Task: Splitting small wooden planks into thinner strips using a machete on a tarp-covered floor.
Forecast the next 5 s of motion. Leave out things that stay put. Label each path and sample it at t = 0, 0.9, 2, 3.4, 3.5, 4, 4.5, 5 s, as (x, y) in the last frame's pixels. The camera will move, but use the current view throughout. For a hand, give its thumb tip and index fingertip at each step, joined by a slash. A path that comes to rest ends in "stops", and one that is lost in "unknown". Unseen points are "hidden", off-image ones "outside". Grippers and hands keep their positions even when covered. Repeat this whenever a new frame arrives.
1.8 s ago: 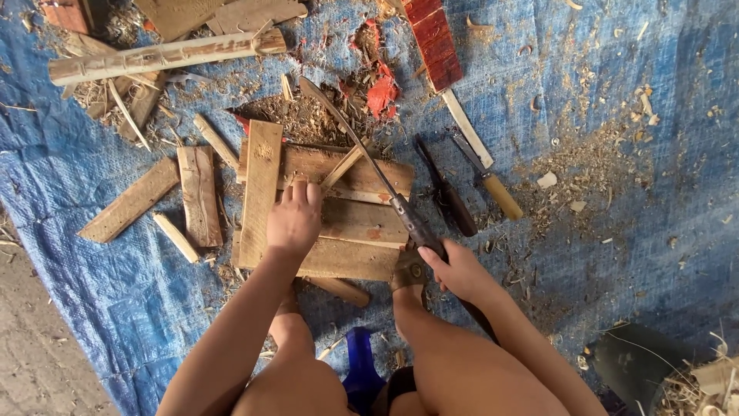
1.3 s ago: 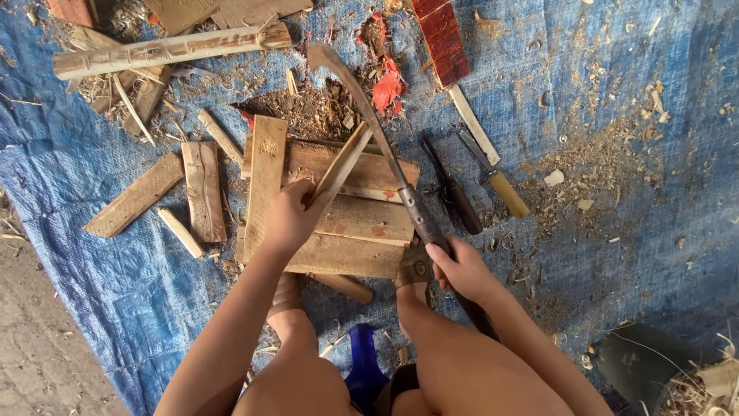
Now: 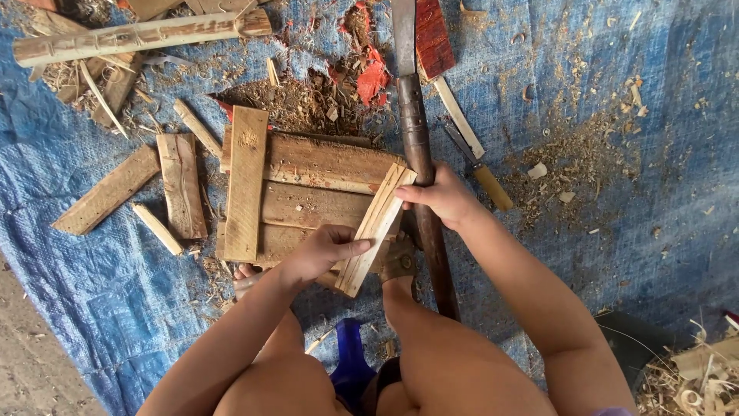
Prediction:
long-handled hooked machete: (412, 111) (416, 113) (403, 125) (407, 134) (406, 135) (401, 138) (407, 134) (400, 135)
wide pale split plank: (375, 229) (368, 226) (147, 152) (163, 162) stops
narrow wood strip: (197, 127) (197, 127) (197, 127) (202, 127) (198, 130) (211, 136) (203, 135) (226, 142)
left hand: (369, 248)/(359, 257) (358, 226)/(368, 236) (181, 179)/(182, 189) (220, 159)/(214, 166) (208, 161)/(208, 163) (223, 168)/(208, 171) (208, 161)/(204, 170) (210, 176)/(212, 177)
right hand: (390, 194)/(403, 185) (394, 198)/(403, 186) (397, 201)/(402, 194) (404, 206)/(409, 205) stops

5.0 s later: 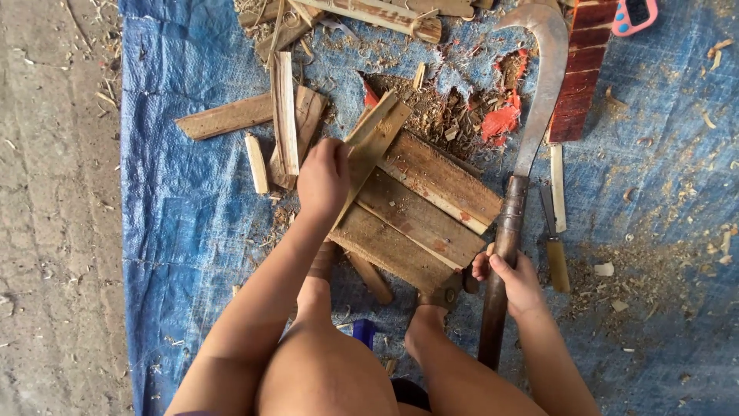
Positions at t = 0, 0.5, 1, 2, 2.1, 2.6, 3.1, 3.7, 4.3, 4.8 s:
long-handled hooked machete: (516, 188) (515, 193) (497, 208) (467, 222) (466, 222) (465, 223) (466, 223) (467, 224) (504, 226) (467, 238)
narrow wood strip: (366, 125) (431, 160) (457, 176) (441, 182) (441, 183) (435, 175) stops
left hand: (343, 148)/(341, 150) (400, 177)/(397, 172) (429, 187)/(422, 186) (418, 189)/(416, 177) (418, 189)/(419, 176) (415, 184)/(407, 182) (417, 188)/(411, 177) (423, 184)/(408, 179) stops
right hand: (491, 253)/(488, 252) (494, 255)/(487, 257) (489, 257)/(479, 281) (470, 272)/(469, 279) (470, 273)/(469, 278) (467, 275)/(469, 278) (468, 273)/(471, 277) (468, 273)/(469, 282) (497, 273)/(498, 273) (473, 285)/(477, 298)

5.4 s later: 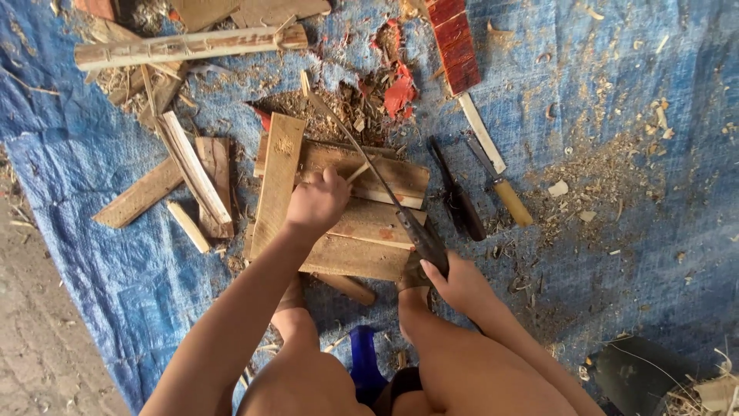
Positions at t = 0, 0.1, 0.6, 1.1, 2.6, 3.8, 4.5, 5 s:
long-handled hooked machete: (405, 218) (404, 218) (425, 221) (410, 206) (409, 212) (406, 215) stops
narrow wood strip: (356, 173) (354, 174) (358, 169) (354, 164) (357, 171) (336, 159) (226, 168) (226, 168)
left hand: (345, 185)/(330, 187) (344, 186)/(330, 186) (347, 186)/(330, 184) (349, 183)/(329, 185) (346, 189)/(330, 186) (330, 180)/(311, 182) (195, 187)/(190, 181) (216, 242)/(185, 256)
right hand: (426, 262)/(438, 268) (422, 262)/(433, 272) (439, 254)/(462, 243) (437, 250)/(447, 254) (436, 249)/(435, 263) (429, 252)/(424, 271) stops

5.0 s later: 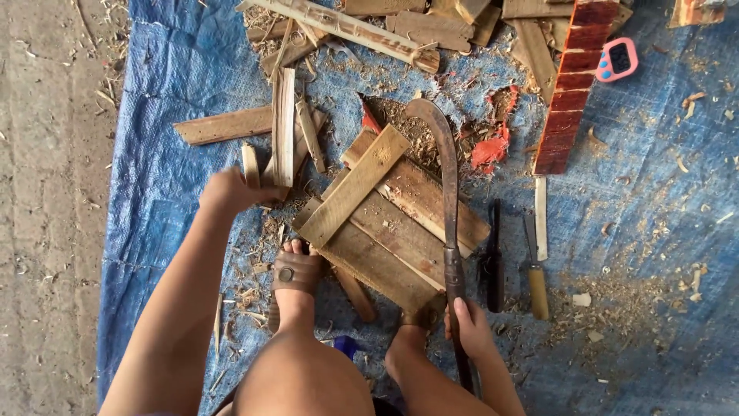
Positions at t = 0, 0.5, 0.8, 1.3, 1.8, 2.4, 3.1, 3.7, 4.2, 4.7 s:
long-handled hooked machete: (453, 257) (453, 257) (452, 257) (455, 259) (461, 257) (463, 254) (464, 262) (459, 257) (463, 258) (470, 261)
short pale wood piece: (251, 168) (263, 158) (304, 161) (365, 161) (401, 190) (427, 203) (441, 199) stops
left hand: (283, 196)/(248, 194) (270, 188)/(274, 187) (308, 195)/(313, 200) (360, 190)/(368, 195) (390, 208)/(387, 210) (418, 211)/(419, 209) (419, 206)/(423, 207) (417, 207)/(420, 201) (421, 208)/(421, 201) (424, 205)/(425, 202)
right hand: (460, 300)/(449, 311) (463, 301)/(450, 314) (462, 302)/(452, 315) (463, 301)/(453, 315) (467, 305)/(456, 312) (467, 302)/(460, 319) (472, 307)/(471, 323) (461, 307)/(486, 313) (469, 305)/(464, 316) (472, 306)/(466, 327)

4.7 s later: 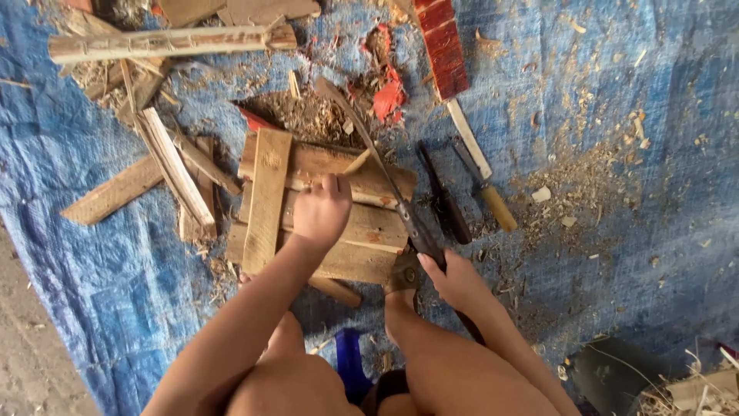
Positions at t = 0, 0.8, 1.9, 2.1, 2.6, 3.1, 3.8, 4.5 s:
long-handled hooked machete: (408, 213) (408, 214) (399, 212) (398, 211) (416, 217) (421, 203) (399, 214) (397, 219)
right hand: (425, 255)/(432, 274) (438, 245)/(431, 282) (417, 257)/(431, 258) (420, 256)/(434, 256) (426, 246)/(449, 242) (435, 248)/(438, 245) (424, 250)/(418, 282) (417, 261)/(431, 265)

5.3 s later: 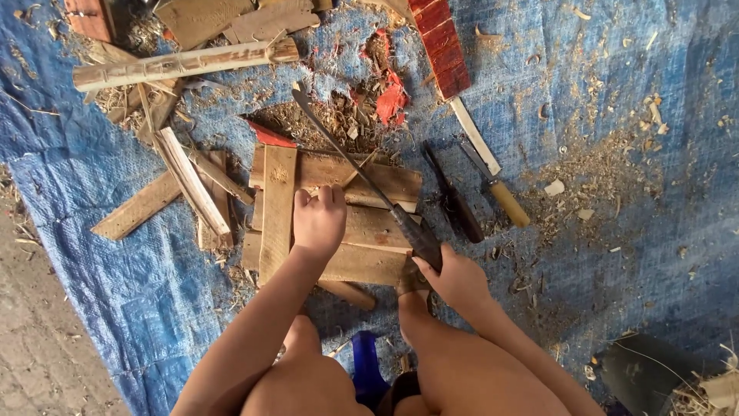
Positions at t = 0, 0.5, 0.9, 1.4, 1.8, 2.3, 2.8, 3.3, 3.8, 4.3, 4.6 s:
right hand: (420, 263)/(444, 248) (424, 262)/(442, 254) (416, 263)/(433, 266) (417, 258)/(442, 242) (413, 255)/(438, 241) (416, 251)/(418, 252) (406, 258)/(423, 256) (418, 259)/(418, 256) (425, 264)/(426, 269) (425, 258)/(425, 281) (410, 261)/(415, 275)

